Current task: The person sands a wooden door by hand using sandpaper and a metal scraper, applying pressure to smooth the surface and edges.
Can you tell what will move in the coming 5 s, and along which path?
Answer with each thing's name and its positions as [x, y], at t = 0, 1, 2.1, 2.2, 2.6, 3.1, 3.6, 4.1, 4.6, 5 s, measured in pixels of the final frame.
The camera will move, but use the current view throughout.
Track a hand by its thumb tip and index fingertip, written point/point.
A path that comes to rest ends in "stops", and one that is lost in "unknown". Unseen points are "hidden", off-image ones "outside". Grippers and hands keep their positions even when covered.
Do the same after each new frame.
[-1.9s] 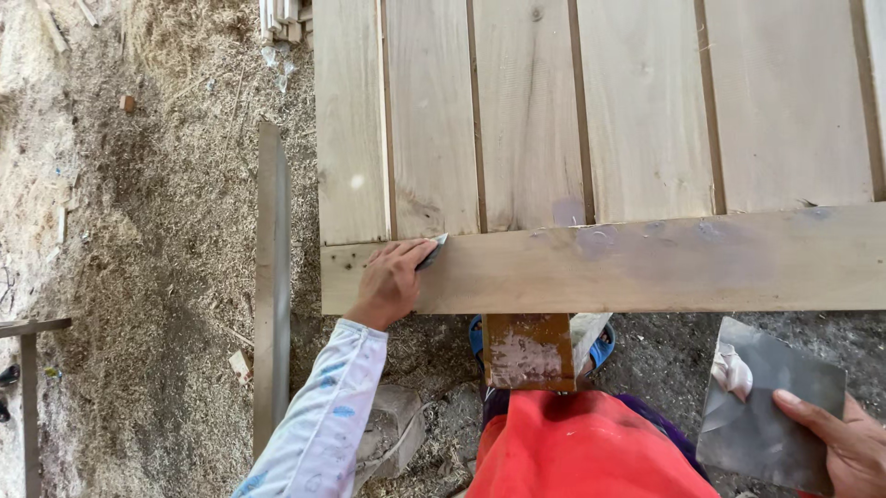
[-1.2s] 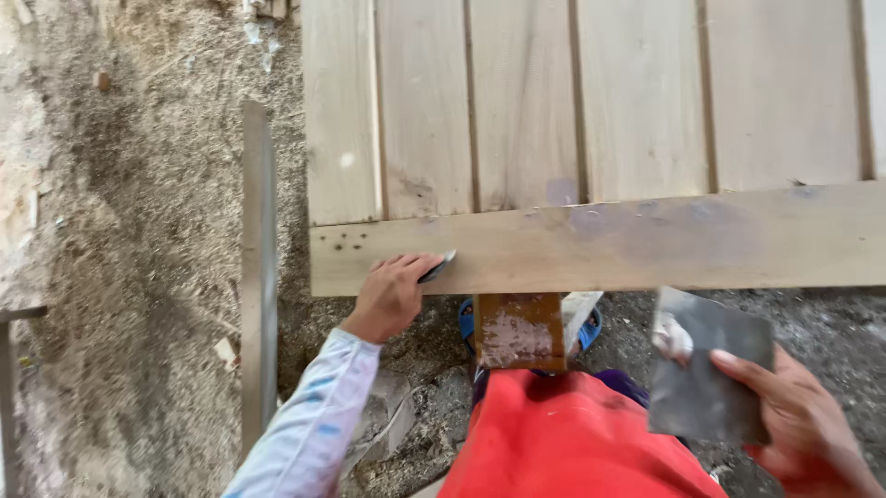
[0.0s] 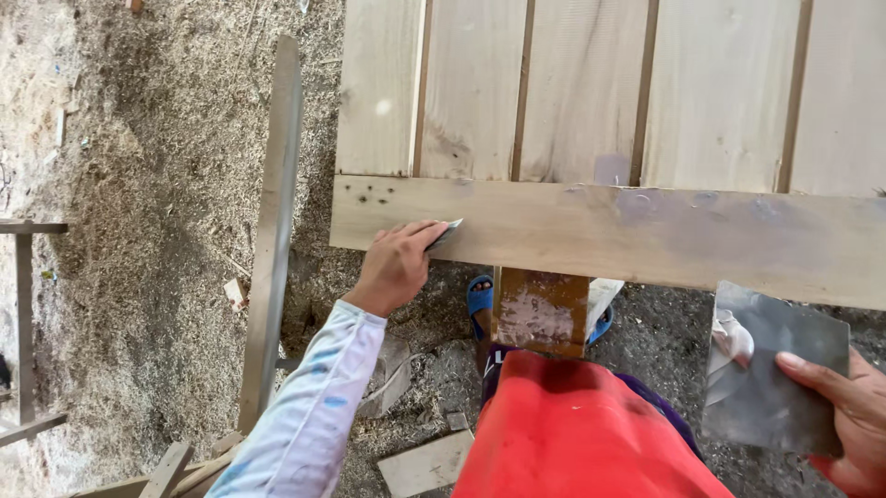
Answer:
small metal putty scraper: [440, 235] [485, 307] [461, 245] [464, 240] [464, 273] [479, 245] [492, 241] [475, 283] [495, 245] [428, 260]
large metal scraper plate with putty: [775, 371] [725, 365] [736, 367] [736, 369] [729, 371] [728, 377] [720, 376] [747, 385] [688, 427] [627, 446]
left hand: [422, 251]/[441, 224] [471, 313]/[492, 287] [438, 258]/[464, 234] [440, 253]/[467, 229] [451, 289]/[477, 264] [468, 259]/[488, 236] [478, 255]/[498, 233] [465, 290]/[489, 268] [476, 257]/[506, 257] [414, 273]/[438, 282]
right hand: [784, 356]/[768, 322] [734, 352]/[712, 322] [744, 347]/[721, 326] [745, 351]/[723, 331] [742, 355]/[721, 335] [739, 360]/[717, 340] [730, 358]/[715, 333] [757, 373]/[739, 350] [709, 425]/[703, 407] [645, 450]/[648, 426]

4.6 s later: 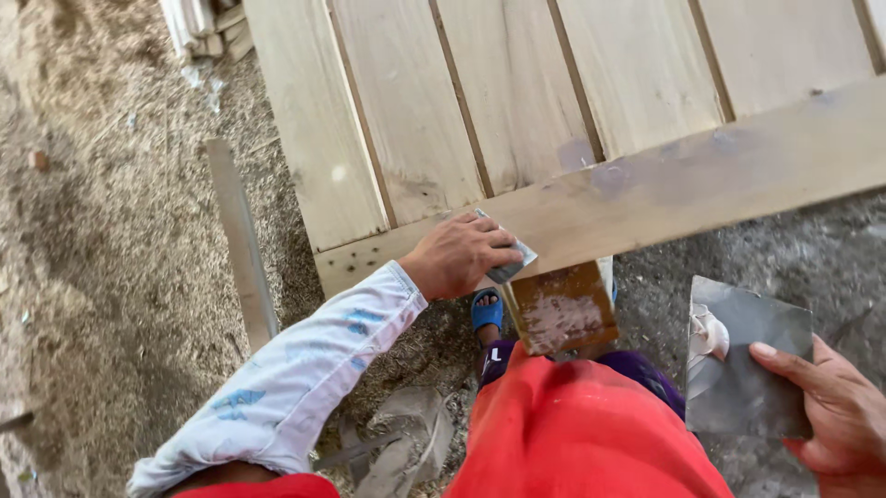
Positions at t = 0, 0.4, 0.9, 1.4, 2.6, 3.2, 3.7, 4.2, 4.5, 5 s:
small metal putty scraper: [503, 249] [443, 285] [483, 380] [350, 314] [173, 240] [124, 328] [218, 240] [185, 183] [194, 197] [151, 302]
large metal scraper plate with putty: [748, 358] [699, 399] [545, 367] [439, 332] [316, 295] [288, 300] [318, 341] [312, 342] [286, 354] [244, 329]
left hand: [488, 266]/[517, 256] [433, 302]/[460, 303] [464, 397]/[499, 390] [333, 334]/[351, 330] [163, 232]/[199, 224] [81, 325]/[89, 357] [193, 242]/[207, 248] [176, 109]/[202, 186] [206, 134]/[229, 199] [111, 276]/[158, 304]
right hand: [767, 349]/[752, 334] [718, 395]/[709, 372] [570, 362]/[556, 337] [455, 322]/[459, 299] [342, 297]/[345, 284] [289, 333]/[285, 300] [318, 346]/[358, 326] [318, 356]/[343, 337] [290, 367]/[323, 353] [254, 346]/[286, 329]

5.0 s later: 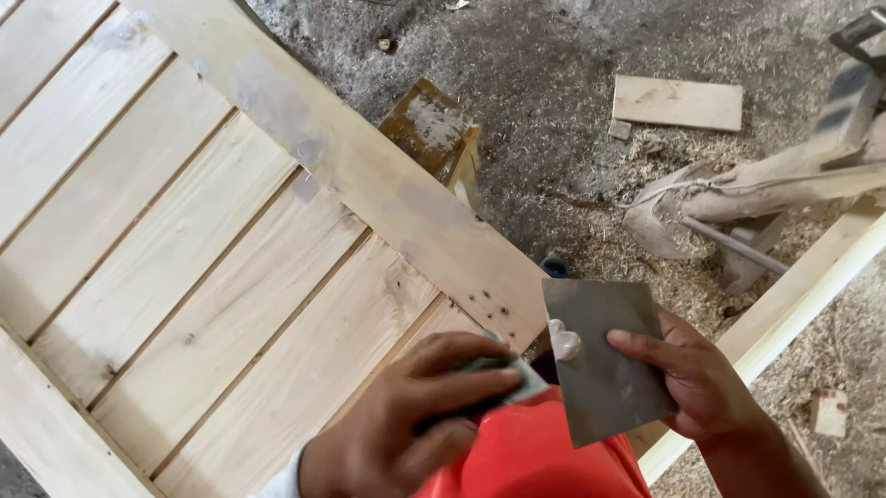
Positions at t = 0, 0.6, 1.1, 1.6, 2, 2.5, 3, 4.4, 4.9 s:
small metal putty scraper: [496, 380] [521, 379] [465, 314] [451, 328] [448, 336] [446, 354] [670, 377] [517, 308] [408, 271]
large metal scraper plate with putty: [608, 358] [622, 384] [709, 408] [690, 404] [683, 413] [688, 391] [700, 372] [605, 223] [688, 183]
left hand: [462, 428]/[500, 374] [525, 443]/[554, 405] [485, 349]/[490, 315] [473, 360]/[477, 327] [471, 364]/[473, 333] [472, 378]/[471, 347] [666, 437]/[700, 399] [535, 350]/[555, 295] [419, 283]/[416, 244]
right hand: [621, 332]/[597, 309] [637, 361]/[617, 328] [717, 391]/[706, 369] [699, 386]/[685, 377] [692, 393]/[678, 381] [695, 374]/[683, 358] [711, 350]/[676, 337] [606, 195]/[577, 187] [685, 160]/[658, 152]

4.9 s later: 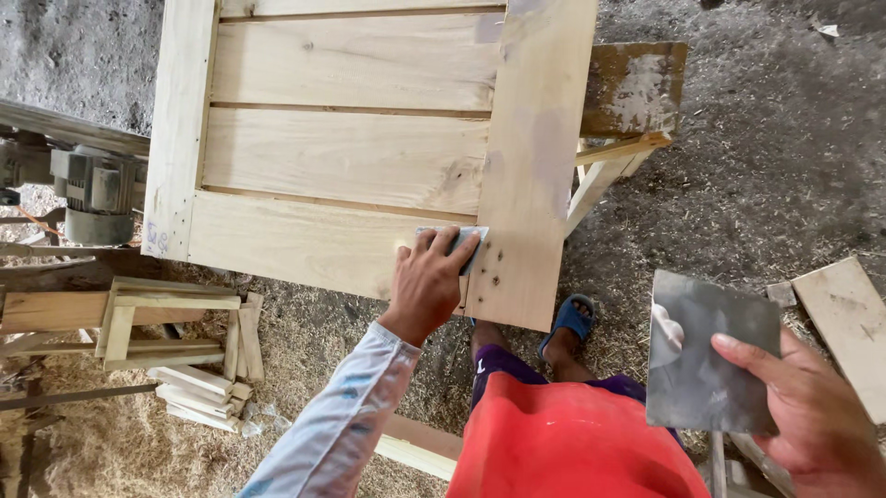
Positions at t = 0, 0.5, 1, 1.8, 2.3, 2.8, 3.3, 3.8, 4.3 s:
small metal putty scraper: [451, 249] [445, 264] [447, 272] [486, 331] [446, 228] [435, 290] [429, 212] [431, 302] [541, 341]
large metal scraper plate with putty: [712, 354] [708, 363] [684, 351] [641, 328] [686, 342] [682, 340] [681, 339] [672, 333] [618, 345]
left hand: [453, 264]/[473, 233] [454, 284]/[470, 246] [456, 291]/[470, 256] [482, 371]/[514, 342] [450, 248]/[468, 214] [427, 299]/[452, 273] [431, 234]/[452, 201] [435, 325]/[453, 295] [525, 380]/[574, 347]
right hand: [724, 338]/[709, 313] [719, 349]/[702, 325] [691, 335]/[677, 313] [645, 311]/[632, 285] [699, 328]/[689, 308] [692, 325]/[678, 301] [691, 324]/[676, 302] [679, 319]/[667, 299] [625, 325]/[609, 302]

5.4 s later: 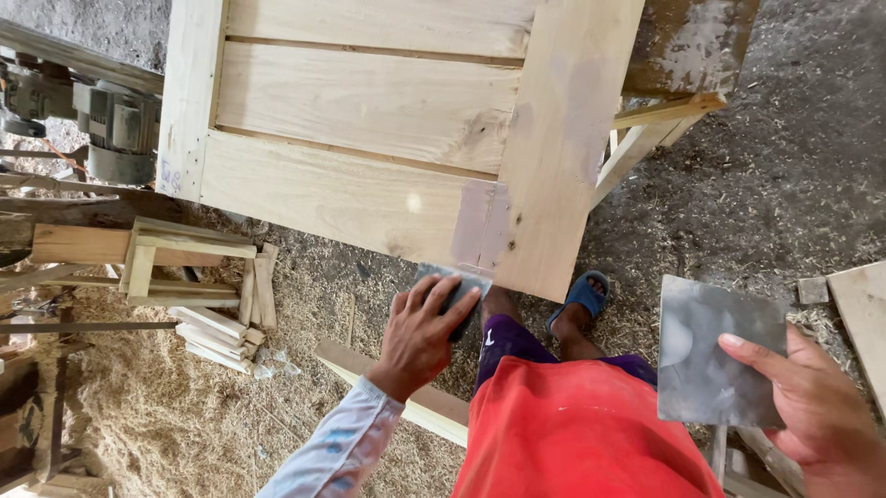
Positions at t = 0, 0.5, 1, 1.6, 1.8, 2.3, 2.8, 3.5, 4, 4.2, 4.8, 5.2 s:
small metal putty scraper: [453, 297] [458, 303] [455, 309] [583, 358] [480, 274] [471, 218] [464, 304] [558, 387] [524, 425] [486, 366] [551, 311] [547, 288]
large metal scraper plate with putty: [721, 353] [723, 356] [719, 355] [659, 357] [746, 338] [723, 352] [722, 344] [669, 351] [656, 323] [715, 246] [701, 142] [696, 130]
left hand: [458, 321]/[478, 289] [459, 323]/[481, 292] [465, 332]/[480, 301] [582, 398]/[610, 366] [493, 297]/[504, 264] [470, 242]/[496, 208] [466, 325]/[490, 299] [522, 417]/[551, 372] [499, 446]/[524, 411] [486, 388]/[488, 351] [572, 319]/[547, 294] [571, 299]/[544, 273]
right hand: [733, 339]/[725, 322] [735, 343]/[727, 323] [729, 340]/[719, 321] [677, 333]/[654, 312] [760, 326]/[732, 293] [741, 334]/[721, 310] [738, 326]/[722, 308] [676, 327]/[655, 308] [660, 304]/[647, 282] [719, 230]/[701, 205] [695, 124]/[686, 126] [718, 127]/[680, 113]

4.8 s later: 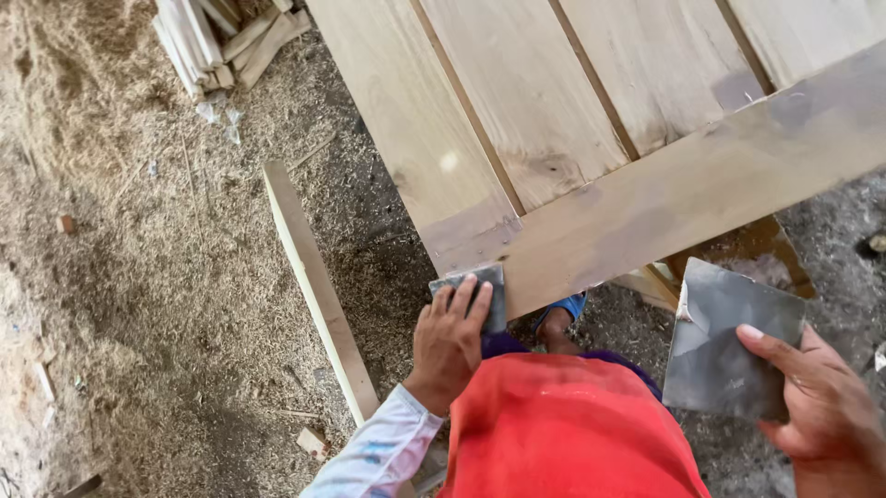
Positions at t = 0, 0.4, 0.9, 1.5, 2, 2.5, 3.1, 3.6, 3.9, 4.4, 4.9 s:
small metal putty scraper: [469, 297] [490, 282] [576, 315] [662, 407] [538, 366] [472, 282] [489, 285] [530, 316] [593, 364] [445, 300] [343, 233]
large metal scraper plate with putty: [732, 342] [746, 332] [725, 329] [641, 311] [797, 337] [779, 327] [753, 328] [731, 346] [647, 336] [608, 343] [448, 355]
left hand: [473, 321]/[484, 284] [492, 310]/[503, 270] [546, 341]/[563, 301] [635, 443]/[691, 433] [522, 384]/[543, 355] [470, 303]/[483, 264] [487, 308]/[502, 272] [508, 334]/[534, 298] [551, 388]/[603, 365] [429, 317]/[442, 288] [336, 213]/[361, 195]
right hand: [754, 331]/[748, 318] [759, 354]/[763, 307] [742, 315]/[728, 293] [674, 308]/[638, 279] [819, 325]/[795, 273] [803, 311]/[786, 278] [779, 315]/[762, 286] [755, 331]/[738, 301] [672, 332]/[653, 313] [606, 329]/[615, 289] [457, 326]/[476, 297]

